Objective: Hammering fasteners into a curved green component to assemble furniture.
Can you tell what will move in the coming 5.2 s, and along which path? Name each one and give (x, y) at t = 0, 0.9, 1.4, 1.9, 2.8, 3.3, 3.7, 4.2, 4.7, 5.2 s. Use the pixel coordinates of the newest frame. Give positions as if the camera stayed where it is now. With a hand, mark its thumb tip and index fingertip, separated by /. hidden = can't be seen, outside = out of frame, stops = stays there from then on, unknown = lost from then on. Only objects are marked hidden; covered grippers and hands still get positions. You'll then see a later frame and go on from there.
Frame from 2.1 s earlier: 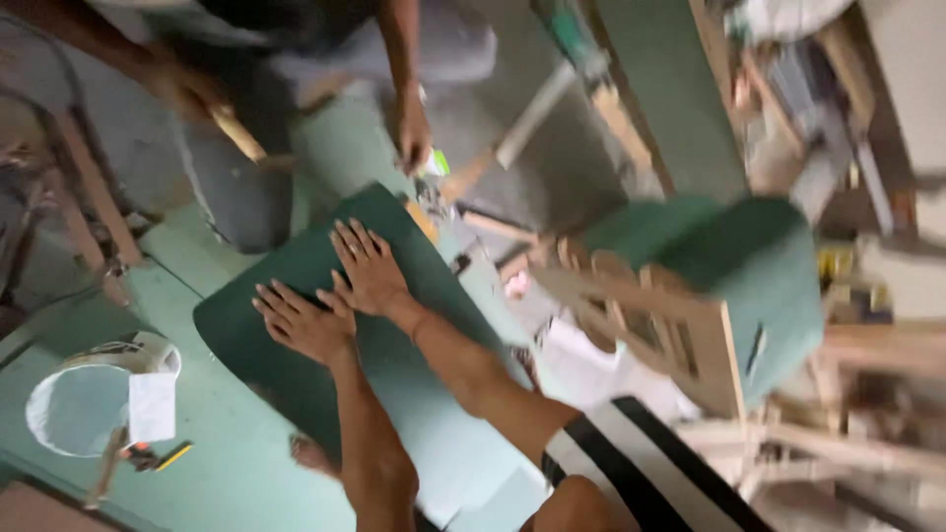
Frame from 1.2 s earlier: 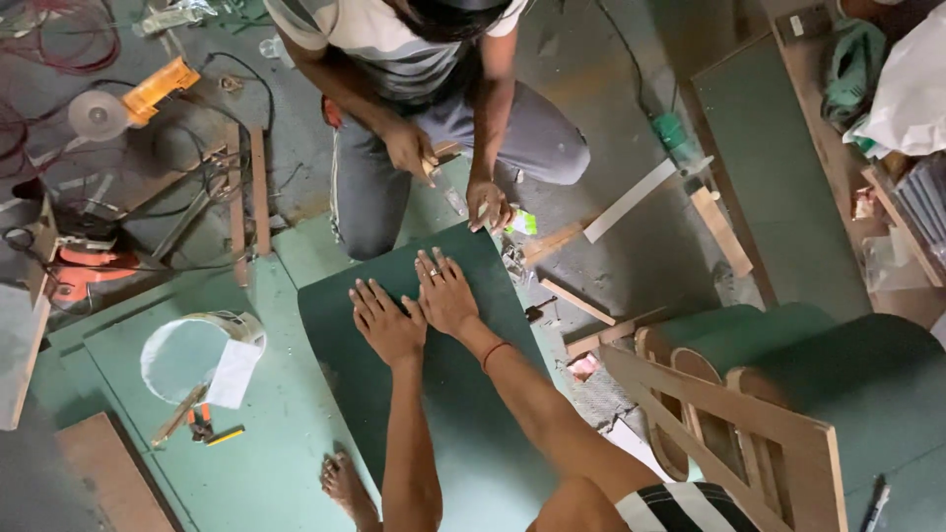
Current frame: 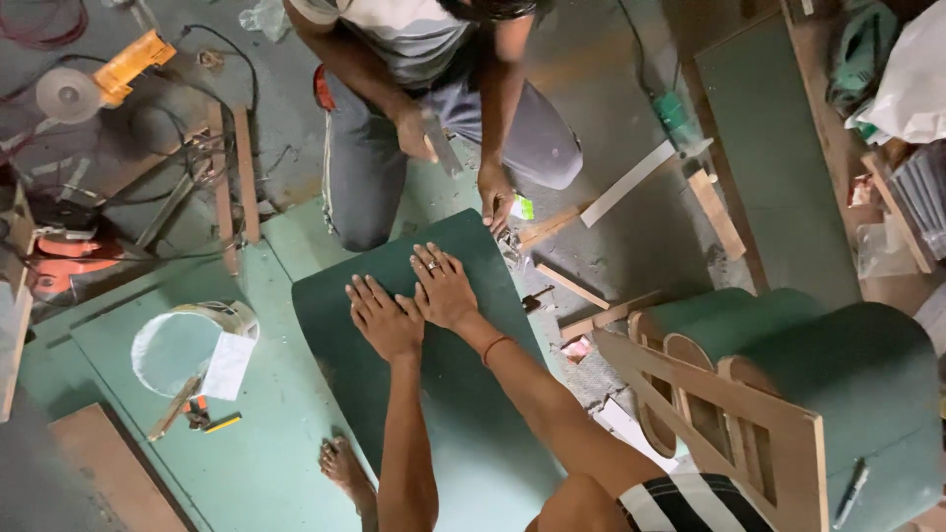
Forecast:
left hand: (396, 295)/(363, 277) (395, 298)/(364, 279) (391, 294)/(360, 278) (387, 298)/(355, 282) (391, 289)/(357, 271) (386, 282)/(353, 265) stops
right hand: (416, 284)/(413, 255) (416, 290)/(413, 259) (412, 286)/(408, 257) (408, 287)/(402, 260) (404, 282)/(399, 250) (400, 276)/(395, 243) stops

